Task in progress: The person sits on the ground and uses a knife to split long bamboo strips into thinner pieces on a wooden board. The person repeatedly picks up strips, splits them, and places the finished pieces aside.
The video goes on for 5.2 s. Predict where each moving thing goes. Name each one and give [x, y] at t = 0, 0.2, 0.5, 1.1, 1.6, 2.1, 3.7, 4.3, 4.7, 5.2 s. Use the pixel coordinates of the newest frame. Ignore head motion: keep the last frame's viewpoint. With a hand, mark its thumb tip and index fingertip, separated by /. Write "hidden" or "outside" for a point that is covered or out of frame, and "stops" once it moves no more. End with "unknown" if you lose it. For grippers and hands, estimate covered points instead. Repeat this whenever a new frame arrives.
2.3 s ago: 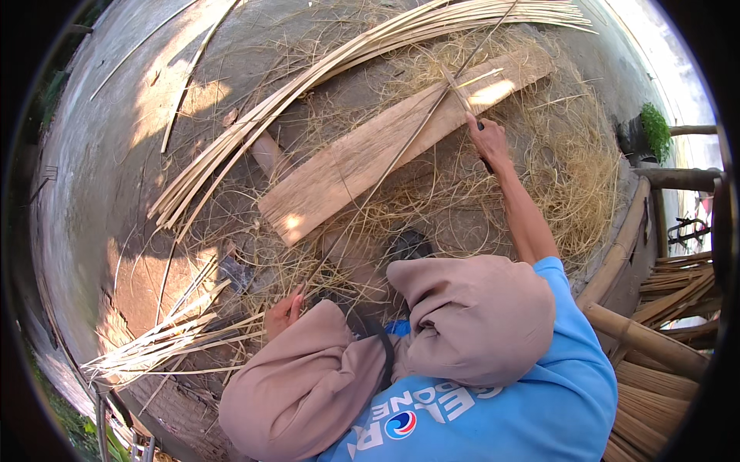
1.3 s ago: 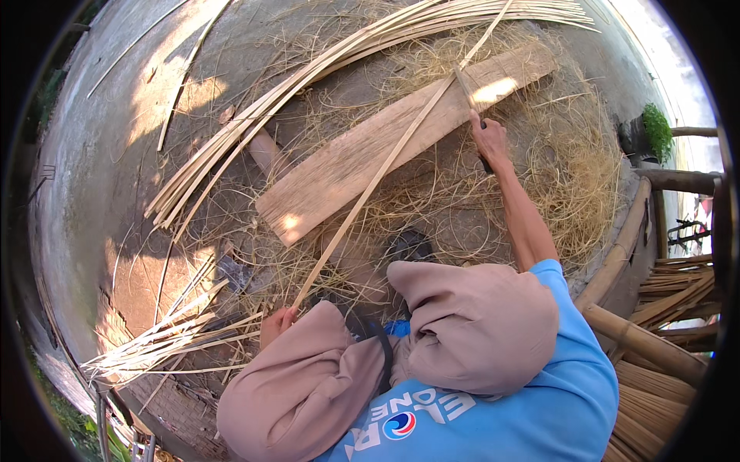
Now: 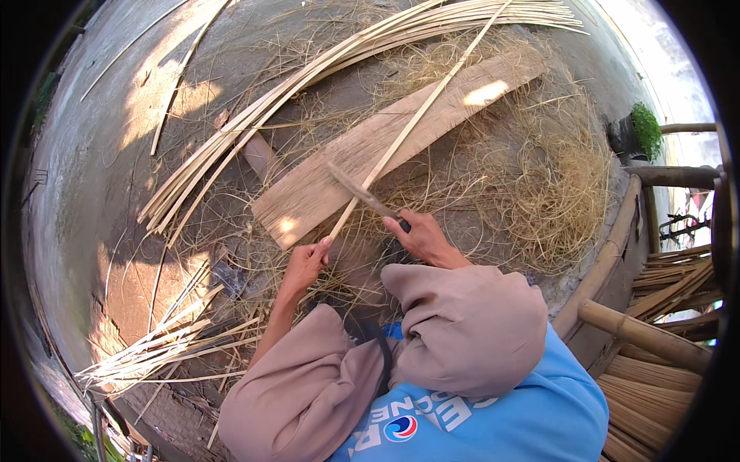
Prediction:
long knife with black handle: [368, 198] [432, 139] [381, 195] [426, 136] [512, 114] [440, 152] [388, 179] [429, 124] [404, 151] [368, 193]
long bamboo strip with dark back: [368, 182] [364, 193] [353, 202] [352, 204] [364, 197] [350, 204] [333, 212] [337, 209] [339, 205] [335, 212]
left hand: [329, 239]/[325, 262] [301, 269]/[292, 294] [275, 298]/[267, 320] [278, 301]/[279, 311] [273, 304]/[276, 305] [294, 275]/[294, 258] [301, 265]/[294, 275] [260, 325]/[256, 324] [282, 289]/[277, 299] [299, 271]/[296, 285]
right hand: [386, 221]/[403, 227] [441, 165]/[455, 177] [409, 206]/[427, 206] [435, 160]/[451, 178] [507, 117]/[511, 139] [442, 167]/[453, 187] [406, 209]/[424, 211] [439, 139]/[457, 155] [421, 170]/[442, 183] [388, 213]/[406, 221]

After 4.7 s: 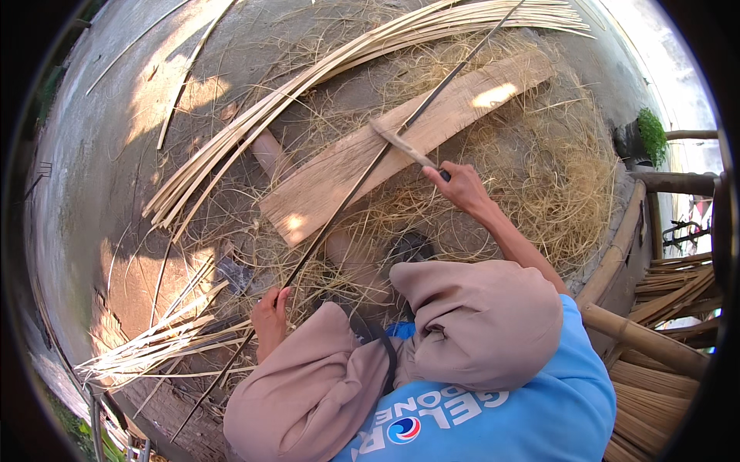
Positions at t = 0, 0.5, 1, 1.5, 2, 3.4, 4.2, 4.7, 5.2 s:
long knife with black handle: [409, 150] [373, 192] [405, 166] [373, 194] [403, 176] [382, 169] [383, 162] [410, 144] [448, 122]
long bamboo strip with dark back: [343, 204] [340, 211] [342, 212] [345, 215] [350, 216] [340, 215] [342, 212] [340, 214] [341, 222]
left hand: [286, 288]/[280, 298] [303, 270]/[300, 284] [284, 310]/[276, 321] [319, 261]/[311, 250] [300, 282]/[296, 270] [311, 266]/[306, 257] [295, 275]/[292, 270] [254, 323]/[255, 314] [257, 344]/[242, 324]
right hand: [427, 169]/[447, 182] [393, 212]/[411, 221] [430, 184]/[449, 193] [396, 207]/[411, 216] [422, 194]/[438, 199] [400, 190]/[413, 198] [403, 177]/[421, 189] [428, 168]/[445, 182] [455, 138]/[469, 159]

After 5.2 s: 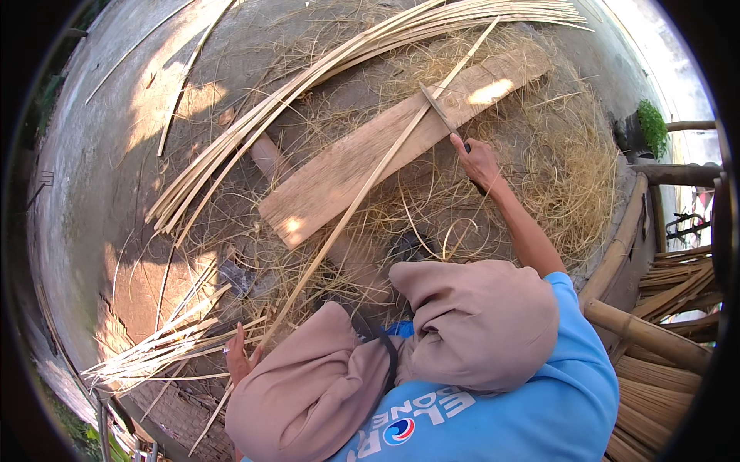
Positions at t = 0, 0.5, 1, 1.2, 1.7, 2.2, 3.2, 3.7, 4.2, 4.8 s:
long knife with black handle: [446, 120] [400, 174] [429, 123] [428, 135] [374, 207] [460, 109] [424, 153] [367, 219] [475, 111] [376, 198]
long bamboo strip with dark back: [342, 223] [339, 220] [336, 214] [334, 222] [345, 224] [348, 218] [339, 228] [333, 230] [326, 243] [325, 231]
left hand: [261, 345]/[246, 325] [304, 258]/[303, 285] [277, 291]/[279, 315] [258, 317]/[261, 339] [294, 305]/[291, 317] [325, 262]/[323, 268] [321, 260]/[316, 253] [314, 255]/[310, 250] [265, 321]/[263, 311] [307, 268]/[298, 278]
right hand: [454, 136]/[469, 157] [415, 204]/[433, 209] [437, 152]/[454, 166] [446, 164]/[461, 169] [405, 209]/[425, 210] [453, 131]/[470, 150] [427, 169]/[436, 189] [402, 217]/[417, 217] [478, 113]/[489, 137] [393, 225]/[411, 222]

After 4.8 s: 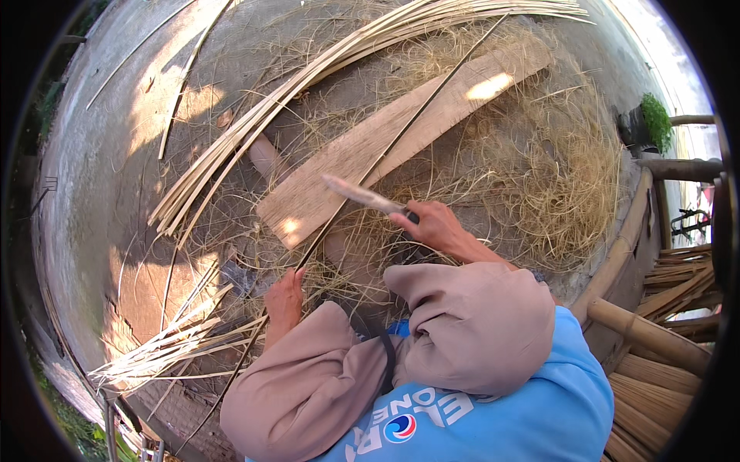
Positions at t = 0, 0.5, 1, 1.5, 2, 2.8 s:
long knife with black handle: [371, 199] [425, 126] [437, 142] [366, 228] [453, 120] [401, 163]
long bamboo strip with dark back: [323, 232] [327, 233] [316, 259] [331, 240] [329, 248] [335, 231]
left hand: [305, 270]/[297, 279] [289, 297]/[282, 303] [265, 321]/[262, 322] [331, 247]/[325, 260] [317, 277]/[310, 286] [340, 240]/[329, 224]
right hand: [389, 225]/[408, 222] [437, 152]/[455, 170] [441, 155]/[455, 176] [395, 231]/[411, 232] [446, 154]/[464, 172] [413, 189]/[424, 203]

